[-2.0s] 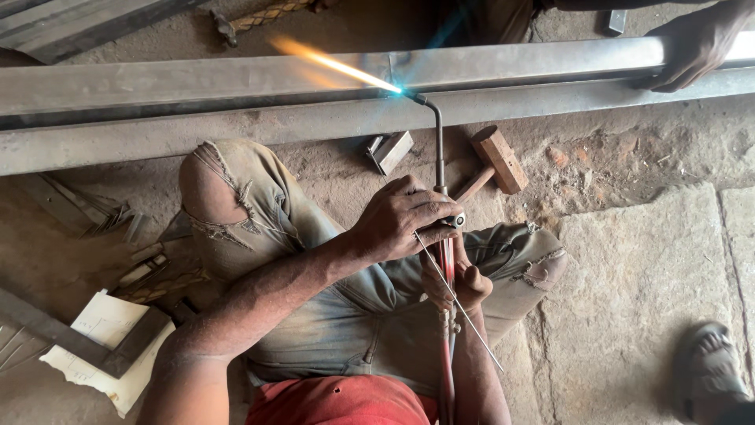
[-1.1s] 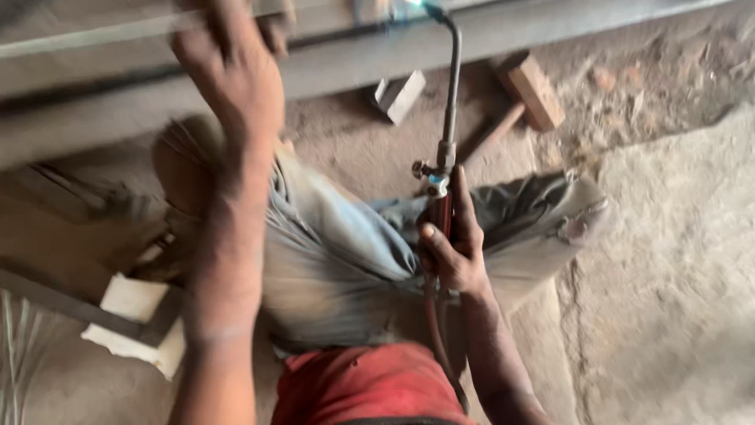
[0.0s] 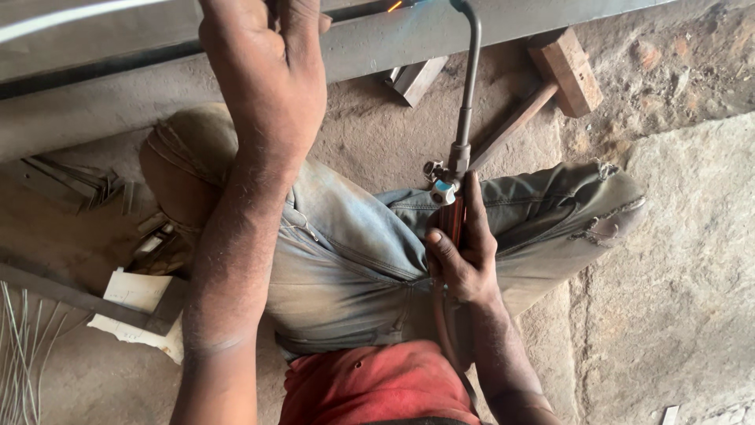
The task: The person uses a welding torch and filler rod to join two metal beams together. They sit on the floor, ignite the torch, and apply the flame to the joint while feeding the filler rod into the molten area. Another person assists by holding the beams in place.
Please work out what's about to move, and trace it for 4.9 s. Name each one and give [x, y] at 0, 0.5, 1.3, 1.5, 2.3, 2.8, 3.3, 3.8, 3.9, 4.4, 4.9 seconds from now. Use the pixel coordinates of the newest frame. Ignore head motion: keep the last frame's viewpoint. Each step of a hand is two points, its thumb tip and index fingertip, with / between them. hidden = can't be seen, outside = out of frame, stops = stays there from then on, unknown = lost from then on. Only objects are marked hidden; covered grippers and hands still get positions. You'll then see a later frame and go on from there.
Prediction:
thin metal filler rod: [124, 5] [154, 13] [143, 17] [148, 18] [165, 23] [176, 19] [186, 21] [190, 15] [193, 16] [199, 12] [191, 13]

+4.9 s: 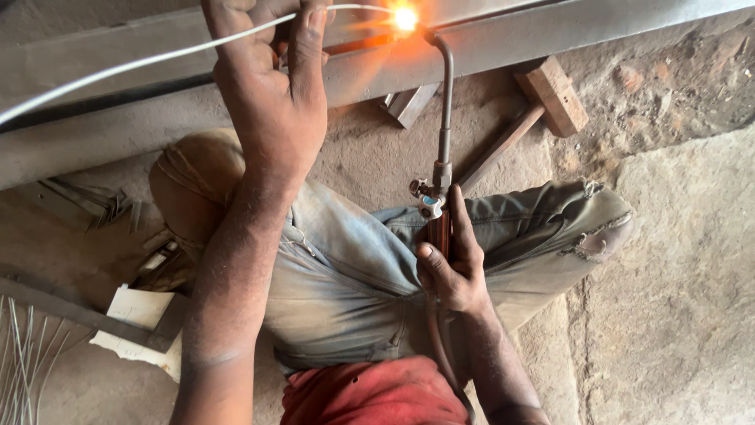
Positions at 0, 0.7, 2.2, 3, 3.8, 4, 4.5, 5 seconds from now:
left hand: [316, 16]/outside [321, 12]/[285, 2] [324, 18]/[292, 4] [321, 9]/outside stops

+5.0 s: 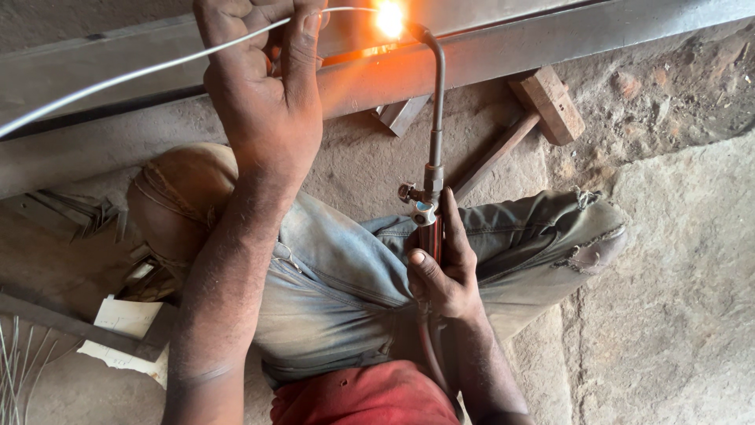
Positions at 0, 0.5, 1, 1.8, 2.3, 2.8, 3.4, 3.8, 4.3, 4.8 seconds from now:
thin metal filler rod: [184, 58] [182, 53] [183, 53] [189, 56] [189, 65] [186, 83] [183, 93] [188, 92] [186, 99] [176, 113]
left hand: [312, 16]/outside [309, 14]/outside [310, 11]/outside [315, 9]/outside [321, 12]/outside [325, 23]/[300, 21] [335, 24]/[312, 17] [344, 25]/[321, 18] [345, 31]/[323, 20] [344, 35]/[324, 28]

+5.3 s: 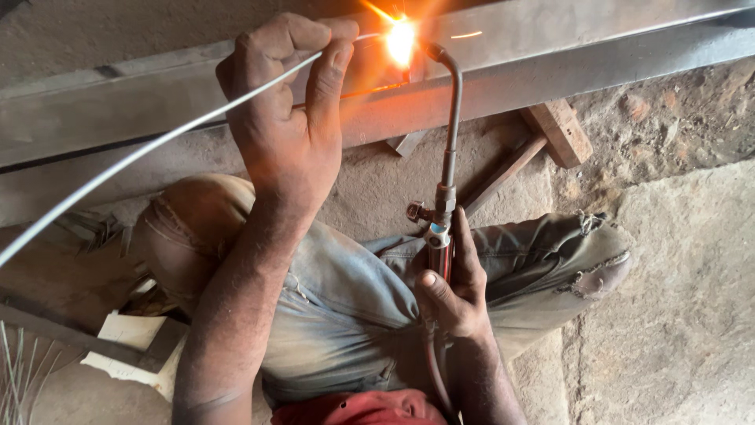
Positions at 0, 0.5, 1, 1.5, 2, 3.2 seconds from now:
thin metal filler rod: [177, 132] [194, 133] [188, 137] [176, 163] [178, 167] [172, 156]

